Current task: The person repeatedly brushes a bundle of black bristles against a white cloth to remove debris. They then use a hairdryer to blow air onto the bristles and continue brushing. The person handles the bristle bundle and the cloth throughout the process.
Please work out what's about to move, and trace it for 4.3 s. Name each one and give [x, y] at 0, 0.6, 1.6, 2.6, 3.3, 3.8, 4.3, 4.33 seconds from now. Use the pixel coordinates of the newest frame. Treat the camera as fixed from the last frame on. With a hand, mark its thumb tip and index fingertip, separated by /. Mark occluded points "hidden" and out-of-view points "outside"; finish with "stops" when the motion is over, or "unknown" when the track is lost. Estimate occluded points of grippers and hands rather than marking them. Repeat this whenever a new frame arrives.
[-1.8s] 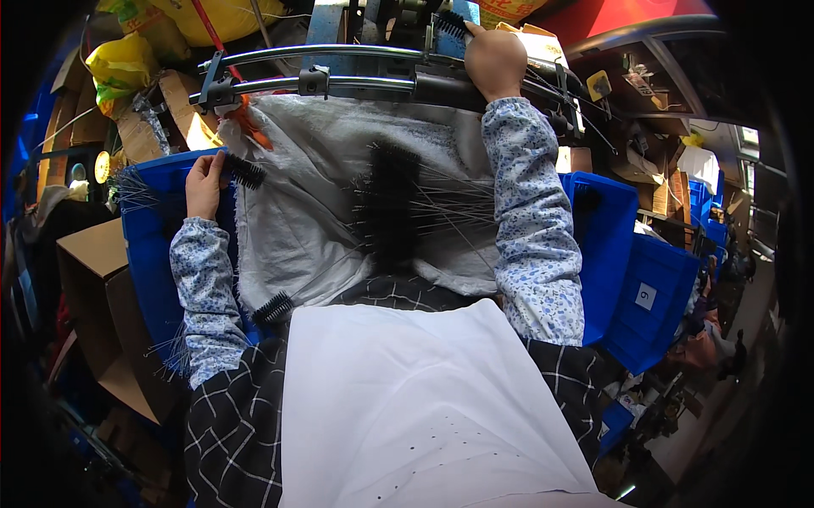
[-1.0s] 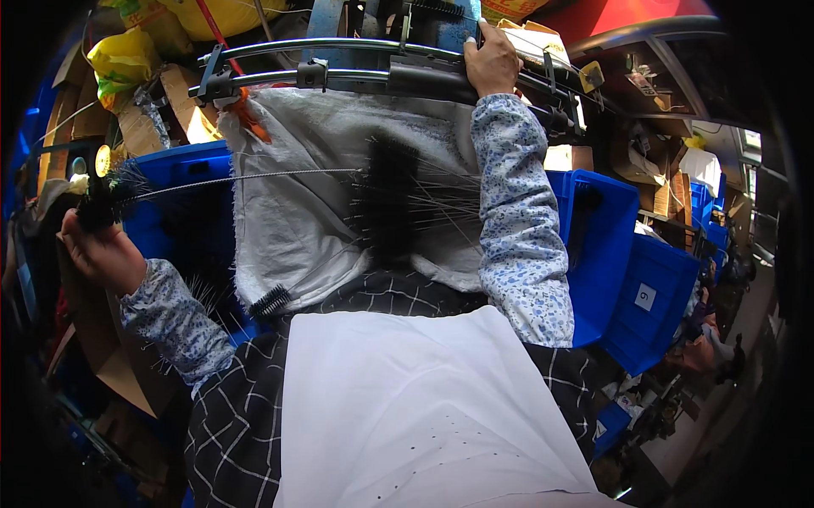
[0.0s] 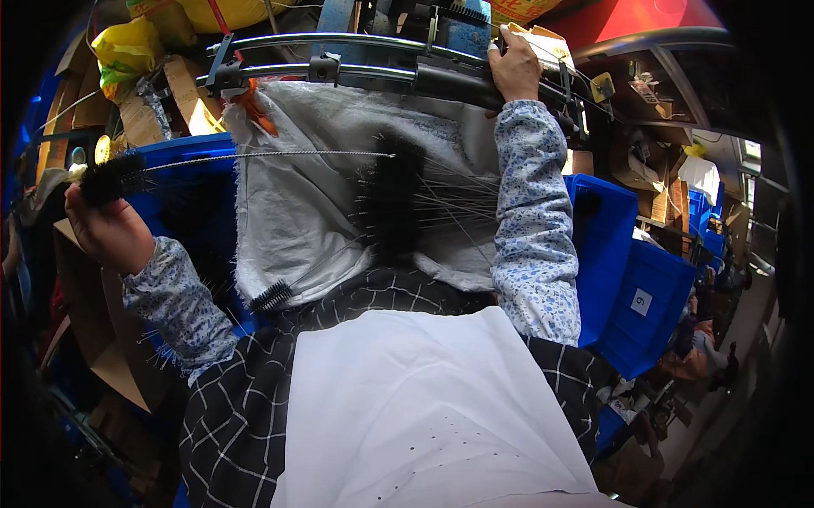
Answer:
black wire-handled bottle brush: [471, 17] [444, 142] hidden hidden hidden hidden hidden hidden
black wire-handled bottle brush: [159, 168] [343, 121] [472, 22] [466, 11] outside [473, 17] [503, 61] [488, 79]
black wire-handled bottle brush: [272, 296] [272, 296] [270, 227] [147, 246] [148, 258] [174, 231] [331, 156] [351, 156]
left hand: [80, 192]/[80, 180] [246, 100]/[257, 88] [237, 229]/[229, 225] [70, 249]/[73, 226] [64, 256]/[71, 228] [98, 222]/[104, 196] [255, 127]/[268, 106] [280, 120]/[291, 101]
right hand: [494, 42]/[502, 29] [499, 131]/[485, 112] [481, 35]/[484, 23] [490, 45]/[503, 30] [448, 28]/[457, 17] [493, 45]/[503, 30] [546, 90]/[543, 79] [540, 105]/[534, 90]

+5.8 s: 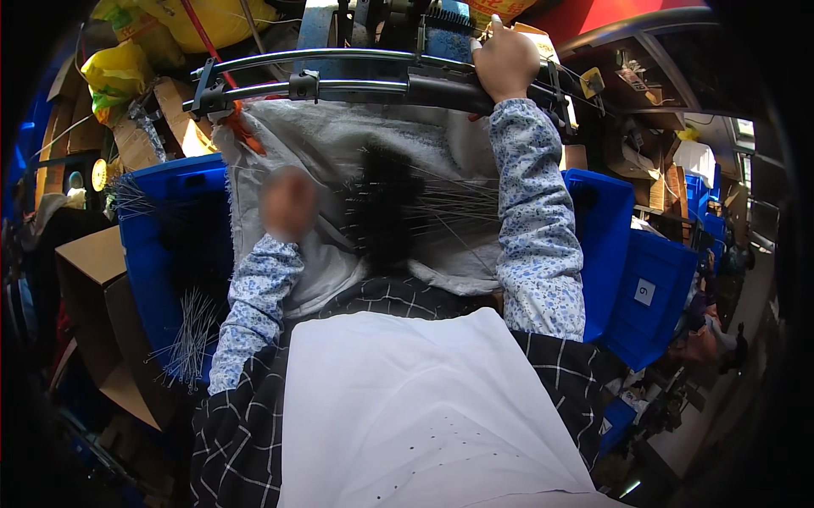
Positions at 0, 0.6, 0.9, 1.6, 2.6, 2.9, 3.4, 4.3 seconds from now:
black wire-handled bottle brush: [455, 20] [420, 11] [394, 7] hidden hidden hidden hidden hidden
bundle of black bottle brushes: [402, 203] [402, 203] [402, 203] [402, 203] [432, 208] [423, 203] [444, 232] [595, 266]
left hand: [308, 184]/[301, 177] [310, 183]/[304, 175] [310, 183]/[304, 174] [309, 182]/[301, 175] [435, 237]/[441, 195] [426, 230]/[424, 183] [441, 250]/[439, 216] [458, 225]/[474, 204]
right hand: [481, 42]/[492, 22] [453, 40]/[465, 23] [420, 35]/[432, 18] [511, 40]/[514, 32] [478, 212]/[480, 187] [472, 203]/[471, 187] [477, 233]/[478, 215] [574, 329]/[588, 320]

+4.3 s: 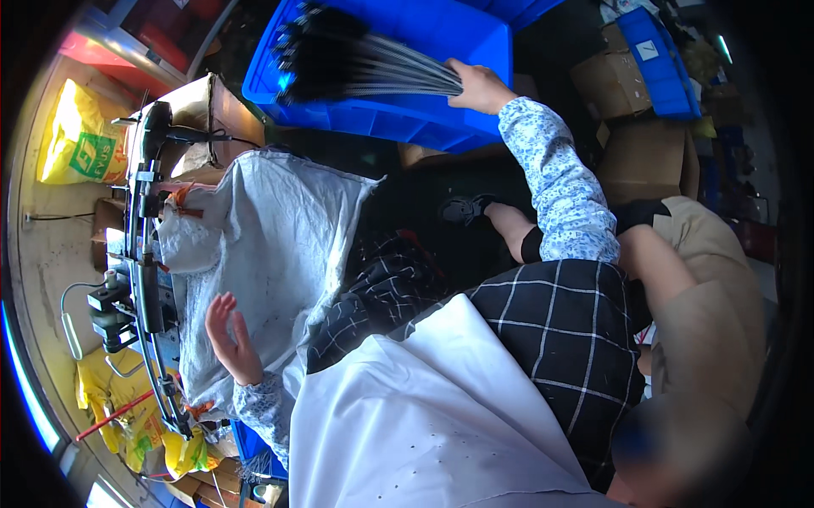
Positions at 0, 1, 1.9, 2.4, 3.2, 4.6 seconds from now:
bundle of black bottle brushes: [356, 61] [331, 80] hidden hidden hidden hidden
left hand: [235, 314]/[218, 297] [274, 322]/[267, 314] [334, 463]/[334, 468] [394, 403]/[381, 422] [396, 400]/[399, 409] [393, 426]/[378, 416]
right hand: [451, 96]/[445, 70] [361, 118]/[364, 111] [276, 113]/[268, 105] [226, 251]/[209, 249] [235, 245]/[222, 238] [236, 243]/[221, 237]

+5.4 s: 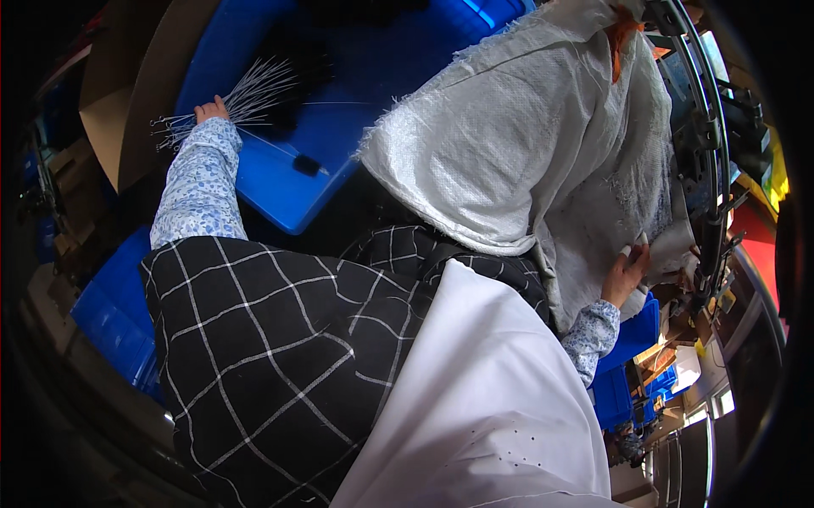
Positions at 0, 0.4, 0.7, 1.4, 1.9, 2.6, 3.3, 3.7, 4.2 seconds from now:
bundle of black bottle brushes: [257, 91] [252, 95] [252, 95] [253, 90] [261, 92] [267, 103] [291, 110] [299, 111] [190, 148]
left hand: [219, 119]/[216, 95] [357, 111]/[345, 95] [357, 99]/[348, 104] [231, 124]/[240, 97] [220, 135]/[219, 100] [239, 151]/[231, 112] [270, 166]/[251, 133] [283, 179]/[264, 146] [207, 209]/[212, 192]
right hand: [627, 253]/[643, 242] [624, 258]/[642, 246] [627, 254]/[646, 244] [624, 253]/[643, 245] [625, 251]/[645, 245] [619, 245]/[640, 243] [616, 240]/[637, 240] [614, 234]/[634, 235] [623, 235]/[643, 233]

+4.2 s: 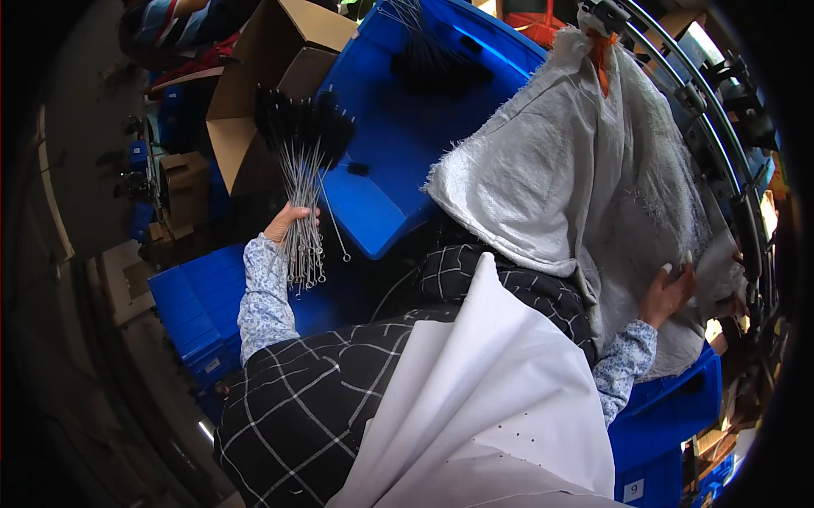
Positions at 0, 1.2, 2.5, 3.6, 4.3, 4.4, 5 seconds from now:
bundle of black bottle brushes: [303, 165] [548, 150] [524, 136] [558, 170] [558, 170] [558, 170] [517, 153]
small black-tipped wire brush: [354, 168] [354, 168] [335, 173] [343, 117] hidden hidden hidden
black hair dryer: hidden hidden hidden hidden [759, 265] [756, 283] [683, 443]
left hand: [306, 211]/[313, 204] [574, 253]/[591, 220] [343, 186]/[338, 165] [212, 79]/[236, 58] [484, 24]/[501, 14] outside [513, 28]/[521, 38]
right hand: [669, 265]/[689, 260] [582, 221]/[601, 159] [600, 206]/[600, 197] [707, 353]/[717, 347] [741, 274]/[742, 288] [737, 294]/[737, 307] [664, 440]/[673, 440]

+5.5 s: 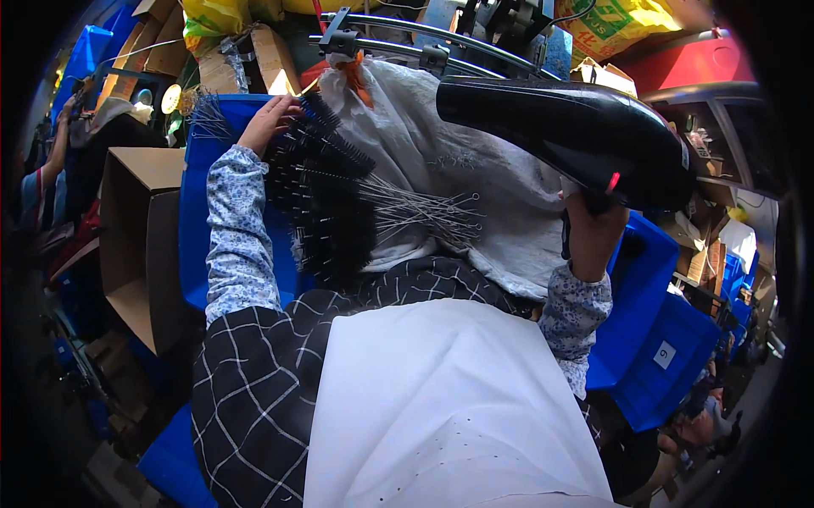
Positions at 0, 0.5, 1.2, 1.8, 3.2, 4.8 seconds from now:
bundle of black bottle brushes: [350, 201] [350, 202] [346, 201] [347, 196] [354, 211] [336, 173]
black hair dryer: [579, 137] [558, 124] [558, 121] [553, 153] [562, 178] [547, 220]
left hand: [290, 98]/[299, 103] [297, 91]/[301, 93] [299, 86]/[305, 84] [298, 95]/[295, 90] [308, 251]/[309, 221] [393, 241]/[389, 183]
right hand: [570, 189]/[578, 178] [550, 172]/[563, 159] [548, 174]/[562, 162] [548, 204]/[557, 191] [555, 224]/[566, 210] [552, 257]/[562, 239]

